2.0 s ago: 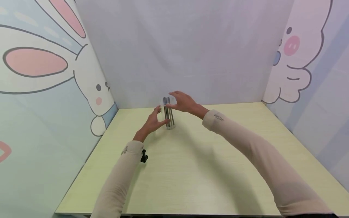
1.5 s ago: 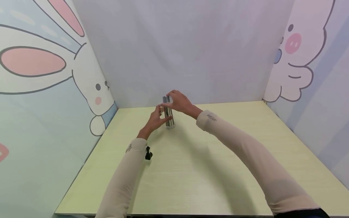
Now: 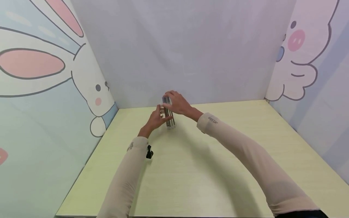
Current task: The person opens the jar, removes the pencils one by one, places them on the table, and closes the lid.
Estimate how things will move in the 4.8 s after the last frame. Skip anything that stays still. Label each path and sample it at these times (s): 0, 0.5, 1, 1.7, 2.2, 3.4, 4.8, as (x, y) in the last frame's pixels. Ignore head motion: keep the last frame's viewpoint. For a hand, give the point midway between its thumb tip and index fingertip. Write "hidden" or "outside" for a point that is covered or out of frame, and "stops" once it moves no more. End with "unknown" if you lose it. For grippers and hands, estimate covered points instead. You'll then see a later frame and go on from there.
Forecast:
right hand: (163, 100) (162, 101) (163, 101) (162, 100) (163, 101) (162, 100) (168, 95)

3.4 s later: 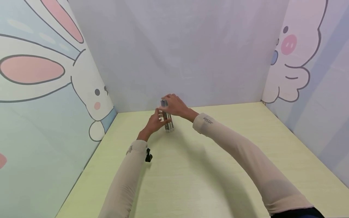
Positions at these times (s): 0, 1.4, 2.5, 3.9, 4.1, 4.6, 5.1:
clear plastic jar lid: (165, 103) (168, 99) (182, 117) (182, 125) stops
right hand: (160, 103) (166, 98) (179, 118) (180, 121) (180, 117) (178, 108) (175, 101)

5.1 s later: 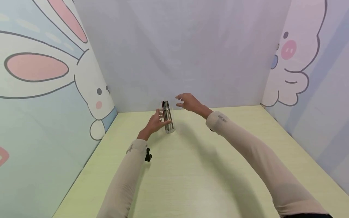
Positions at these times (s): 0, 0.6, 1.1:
right hand: (176, 102) (170, 99) (167, 100)

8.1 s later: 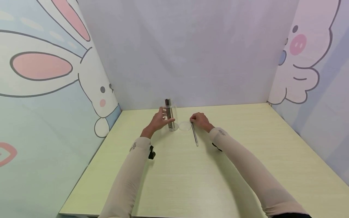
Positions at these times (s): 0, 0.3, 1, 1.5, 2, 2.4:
right hand: (191, 120) (191, 120) (192, 113) (187, 103) (178, 97) (173, 96)

